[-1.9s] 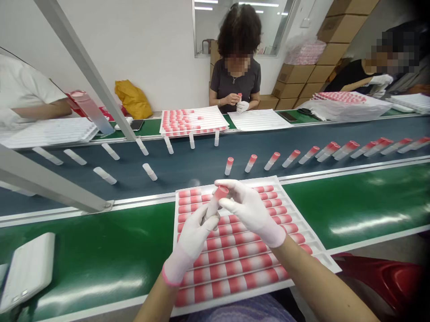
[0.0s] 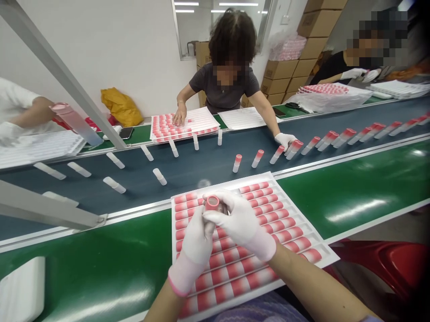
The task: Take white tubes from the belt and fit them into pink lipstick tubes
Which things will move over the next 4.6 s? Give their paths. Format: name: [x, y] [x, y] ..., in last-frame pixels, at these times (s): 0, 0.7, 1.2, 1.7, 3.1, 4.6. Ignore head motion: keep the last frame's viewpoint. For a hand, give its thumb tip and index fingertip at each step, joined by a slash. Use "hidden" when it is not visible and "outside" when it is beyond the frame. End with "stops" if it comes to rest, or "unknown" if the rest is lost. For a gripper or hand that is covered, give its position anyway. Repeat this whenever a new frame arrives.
pink lipstick tube: [212, 203] [209, 215] [206, 205] [214, 180] [259, 155] [259, 155]
pink lipstick tube: hidden hidden hidden hidden [220, 187] [216, 204]
white tube: [159, 176] [159, 176] [159, 176] [159, 176] [209, 207] hidden
left hand: [213, 216]/[216, 216] [219, 224]/[216, 234] unknown
right hand: [207, 214]/[207, 209] [204, 228]/[198, 220] [201, 217]/[197, 212] [212, 184]/[211, 180] [222, 191]/[213, 177] [208, 221]/[205, 207]

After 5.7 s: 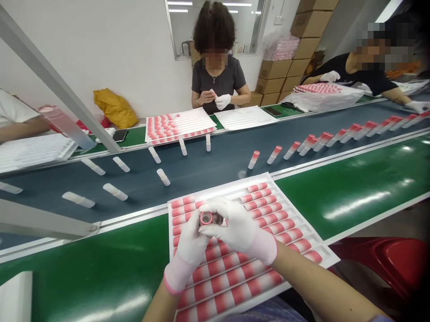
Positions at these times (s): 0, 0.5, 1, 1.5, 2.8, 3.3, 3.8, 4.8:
pink lipstick tube: [206, 218] [232, 163] [252, 159] stops
pink lipstick tube: hidden hidden [245, 199] [228, 201] [214, 210] [229, 163] [254, 158] [254, 158]
pink lipstick tube: hidden hidden hidden hidden [252, 188] [253, 192] [253, 194] [218, 206]
white tube: [163, 177] [167, 174] [185, 191] [217, 215] hidden hidden hidden hidden
white tube: [115, 191] [115, 191] [115, 191] [115, 191] [115, 191] [115, 191] [169, 177] hidden
left hand: [214, 220]/[216, 220] [176, 175]/[163, 170] [188, 190]/[189, 187] [220, 217]/[229, 219] [218, 218]/[219, 213] unknown
right hand: [202, 227]/[203, 226] [230, 163]/[234, 154] [244, 200]/[247, 204] [231, 197]/[216, 183] [207, 218]/[214, 218] [227, 160]/[227, 159] [252, 190]/[253, 193] [213, 214]/[204, 197]

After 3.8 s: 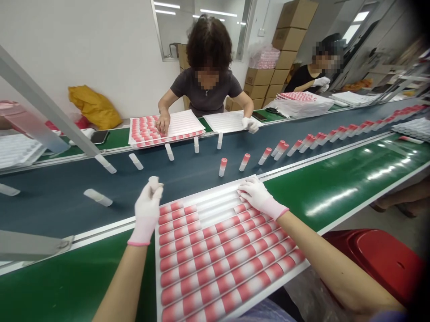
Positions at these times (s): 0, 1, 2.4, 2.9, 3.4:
pink lipstick tube: [243, 198] [207, 214] [214, 166] [219, 166] [219, 166]
pink lipstick tube: [250, 190] [250, 190] hidden hidden [217, 197]
white tube: [98, 197] [98, 197] [125, 187] [153, 191] [204, 212]
left hand: [161, 187]/[160, 183] [202, 224]/[205, 214] [142, 182]/[123, 182] [164, 196]/[157, 189] [204, 212]/[209, 214]
right hand: [241, 193]/[242, 197] [202, 221]/[193, 204] [211, 165]/[213, 160] [243, 201]/[242, 206] [215, 199]/[206, 187]

